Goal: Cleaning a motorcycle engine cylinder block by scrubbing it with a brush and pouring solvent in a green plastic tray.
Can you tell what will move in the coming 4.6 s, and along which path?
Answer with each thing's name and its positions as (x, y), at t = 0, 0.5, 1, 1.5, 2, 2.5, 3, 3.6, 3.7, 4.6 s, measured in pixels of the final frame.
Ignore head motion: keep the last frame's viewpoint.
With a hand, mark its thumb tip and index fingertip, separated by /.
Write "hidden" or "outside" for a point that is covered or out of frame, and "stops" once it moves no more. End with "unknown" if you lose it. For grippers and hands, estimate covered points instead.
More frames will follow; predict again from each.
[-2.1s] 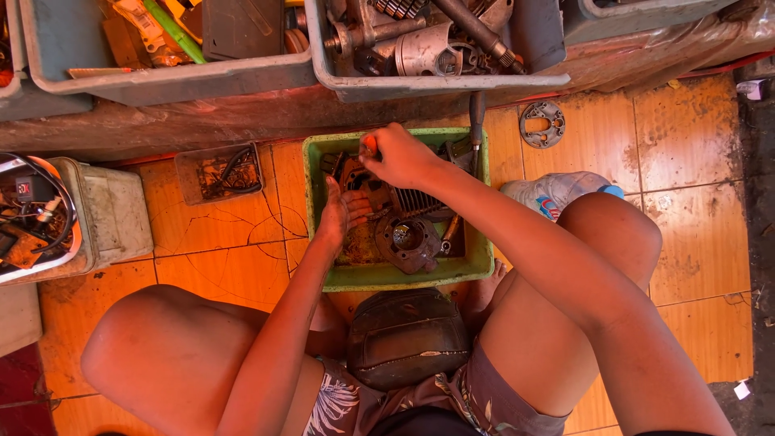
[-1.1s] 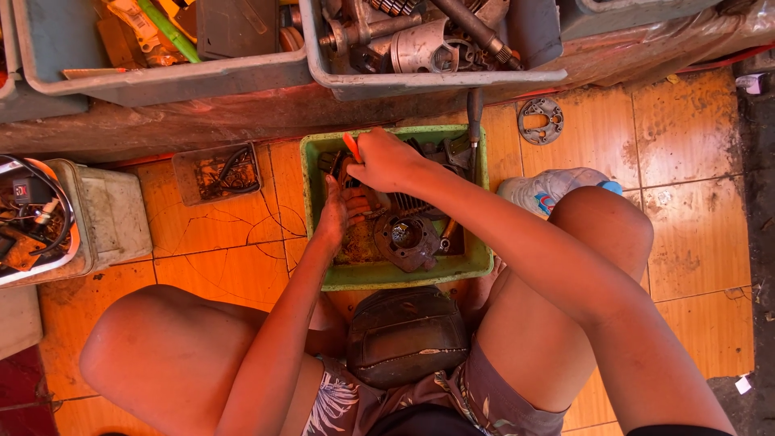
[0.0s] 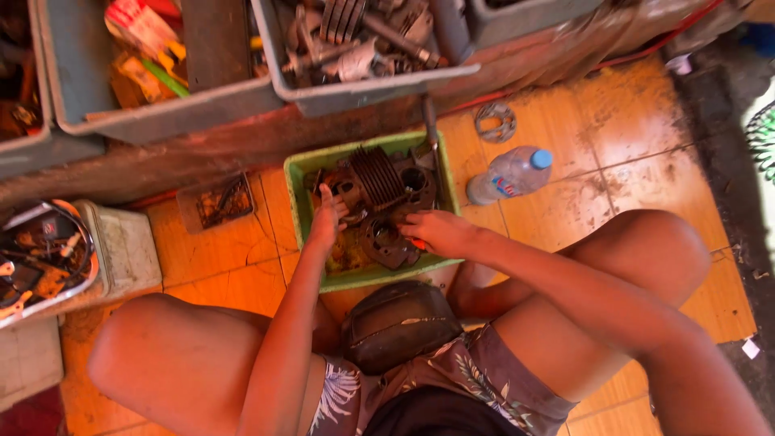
orange-handled paintbrush: (412, 237) (417, 188) (414, 225) (418, 237) (422, 235) (433, 230) (440, 207) (425, 222) (427, 222) (408, 240)
left hand: (321, 185)/(341, 198) (354, 190)/(353, 202) (370, 177)/(338, 198) (372, 175)/(339, 194) (369, 183)/(337, 200) (370, 183)/(336, 198) (368, 180)/(357, 196) stops
right hand: (417, 241)/(408, 232) (402, 196)/(395, 187) (415, 226)/(414, 215) (408, 233)/(408, 224) (418, 230)/(416, 220) (426, 218)/(424, 216) (444, 206)/(437, 193) (419, 214)/(414, 211) (421, 213)/(416, 211) (393, 238)/(389, 232)

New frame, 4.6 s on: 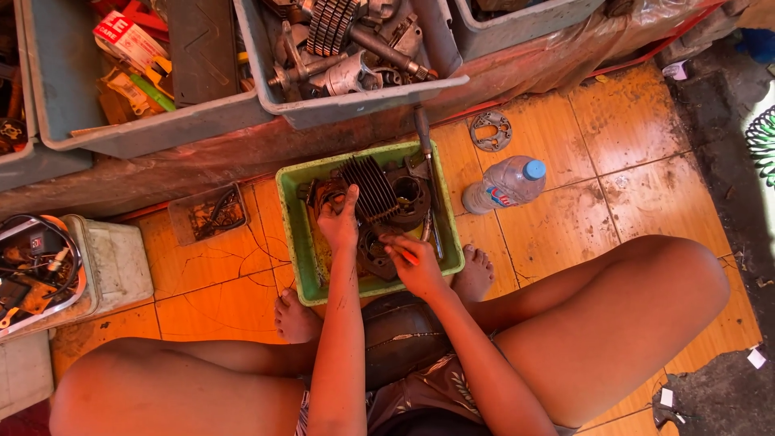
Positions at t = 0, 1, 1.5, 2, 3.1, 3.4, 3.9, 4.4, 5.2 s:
orange-handled paintbrush: (397, 246) (428, 176) (405, 180) (406, 205) (371, 210) (375, 236) (360, 199) (368, 210) (391, 191)
dark finned engine cylinder block: (368, 193) (368, 192) (370, 197) (364, 201) (366, 201) (368, 196) (364, 210) (360, 208) (367, 202)
left hand: (360, 181)/(330, 197) (329, 187)/(319, 206) (332, 198)/(342, 206) (336, 206)/(332, 211) (352, 160)/(355, 161) (327, 140)/(355, 157) stops
right hand: (381, 244)/(378, 238) (415, 178)/(407, 179) (385, 184)/(405, 194) (383, 211)/(403, 223) (361, 218)/(361, 205) (382, 244)/(378, 246) (365, 205)/(362, 203) (377, 209)/(359, 210) (388, 194)/(380, 198)

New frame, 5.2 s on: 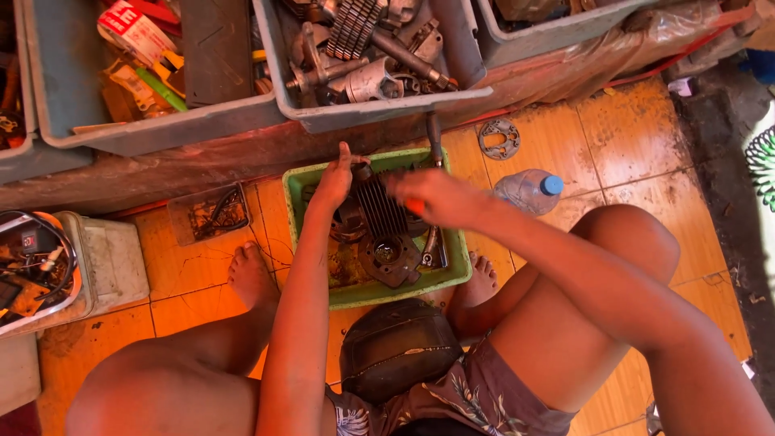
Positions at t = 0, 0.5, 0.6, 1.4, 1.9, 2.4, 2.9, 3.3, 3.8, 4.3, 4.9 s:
orange-handled paintbrush: (408, 200) (407, 190) (409, 170) (414, 173) (411, 179) (415, 187) (414, 214) (417, 193) (412, 174) (400, 216) (407, 228)
left hand: (342, 141)/(370, 161) (370, 170)/(369, 169) (375, 172)/(369, 172) (385, 201)/(384, 199) (374, 208)/(384, 206) (379, 214)/(379, 221) (383, 216)/(383, 228) (388, 224)/(370, 231) (390, 225)/(371, 233) (377, 233)/(367, 237) (364, 230)/(361, 233)
right hand: (404, 203)/(396, 207) (394, 198)/(393, 197) (398, 184)/(398, 175) (402, 185)/(402, 186) (403, 187)/(400, 182) (407, 199)/(399, 180) (410, 226)/(402, 217) (411, 202)/(403, 198) (405, 180)/(395, 174) (394, 223)/(394, 224) (408, 236)/(395, 233)

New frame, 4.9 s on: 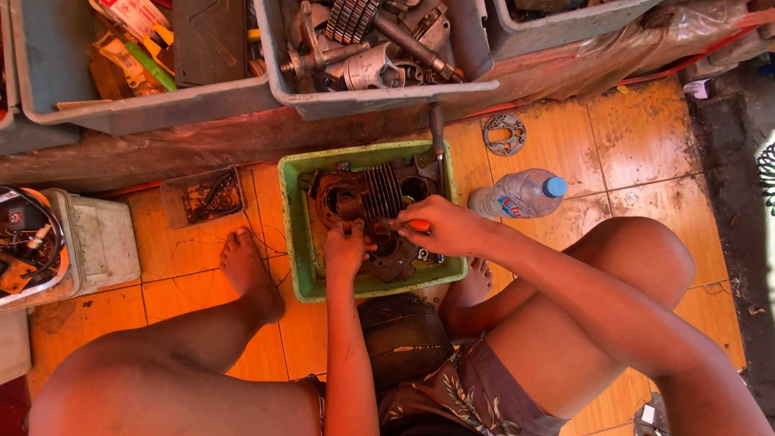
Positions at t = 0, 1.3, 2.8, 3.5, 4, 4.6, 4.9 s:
orange-handled paintbrush: (403, 225) (372, 198) (352, 160) (354, 169) (373, 168) (377, 184) (380, 186)
left hand: (360, 223)/(357, 225) (353, 218)/(347, 208) (336, 205)/(346, 205) stops
right hand: (403, 233)/(390, 229) (365, 205)/(365, 197) (341, 166)/(353, 162) (341, 186)/(340, 178) (371, 179)/(374, 173) (376, 191)/(382, 189) (381, 189)/(378, 179)

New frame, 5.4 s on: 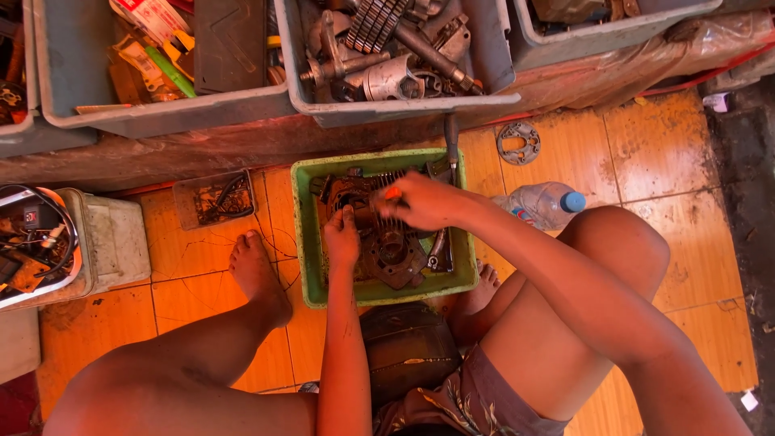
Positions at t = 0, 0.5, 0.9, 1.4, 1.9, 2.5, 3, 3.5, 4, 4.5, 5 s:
orange-handled paintbrush: (387, 197) (384, 212) (391, 188) (401, 185) (406, 170) (397, 172) (373, 168) (381, 154) (366, 164) (391, 157) (397, 163)
right hand: (379, 211)/(377, 213) (378, 225)/(391, 227) (377, 196)/(384, 193) (390, 200)/(398, 186) (395, 173)/(399, 176) (387, 178)/(393, 181) (360, 177)/(368, 173) (366, 156)/(368, 157) (359, 176)/(370, 178) (393, 174)/(398, 167) (386, 172)/(393, 178)

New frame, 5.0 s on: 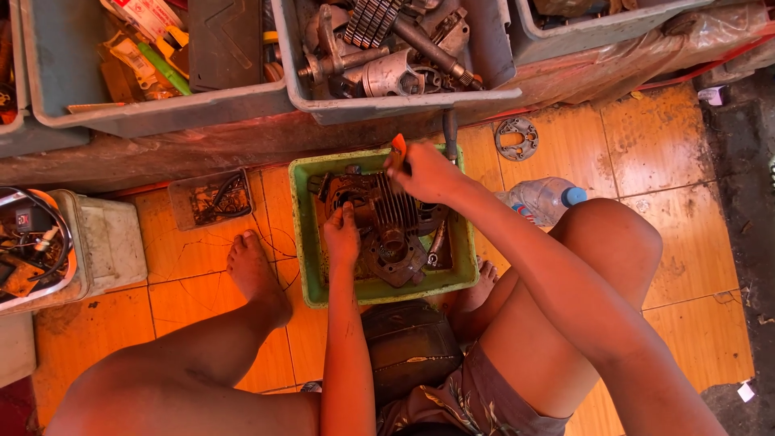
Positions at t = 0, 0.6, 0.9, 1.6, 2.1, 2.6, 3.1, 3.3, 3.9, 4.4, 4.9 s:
orange-handled paintbrush: (396, 160) (401, 155) (394, 160) (381, 171) (391, 155) (405, 167) (435, 230) (431, 271) (430, 267) (426, 266) (432, 182)
right hand: (385, 169)/(392, 175) (394, 167)/(400, 173) (390, 166)/(392, 170) (369, 185)/(389, 196) (388, 171)/(399, 173) (395, 179)/(404, 178) (440, 220)/(409, 210) (452, 262)/(419, 262) (453, 258)/(415, 255) (463, 260)/(425, 258) (431, 198)/(424, 214)

